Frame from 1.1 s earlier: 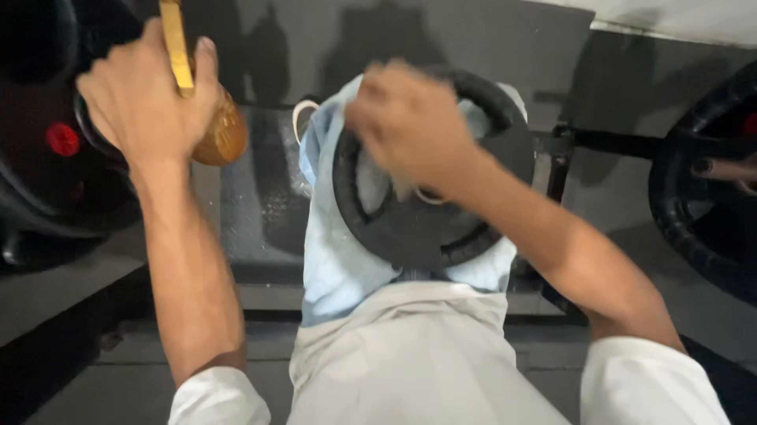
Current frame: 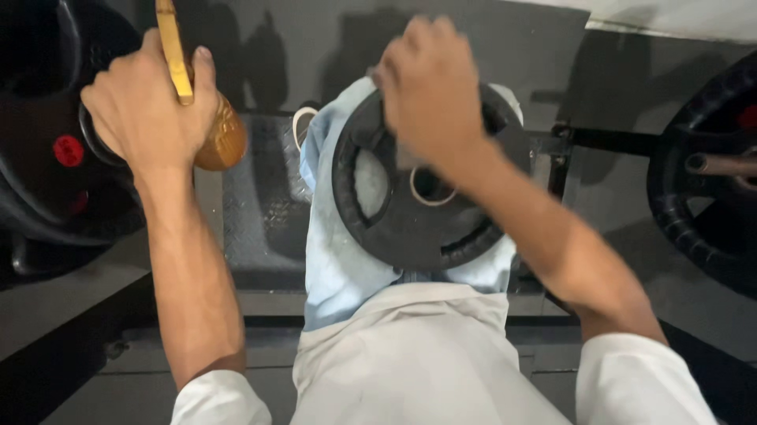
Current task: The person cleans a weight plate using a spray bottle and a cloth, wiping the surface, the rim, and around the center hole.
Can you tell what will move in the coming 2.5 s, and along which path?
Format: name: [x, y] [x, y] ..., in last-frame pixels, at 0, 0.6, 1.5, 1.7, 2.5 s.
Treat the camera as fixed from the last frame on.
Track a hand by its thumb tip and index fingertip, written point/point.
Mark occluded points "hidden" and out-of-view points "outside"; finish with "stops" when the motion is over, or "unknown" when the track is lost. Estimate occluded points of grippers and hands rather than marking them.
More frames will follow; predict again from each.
small grey cloth: [408, 142] [379, 155] [333, 175] [394, 210] [463, 240]
right hand: [376, 69]/[394, 70] [364, 198]/[335, 185] [342, 161]/[341, 168] [373, 228]/[358, 247] [414, 275]/[421, 286]

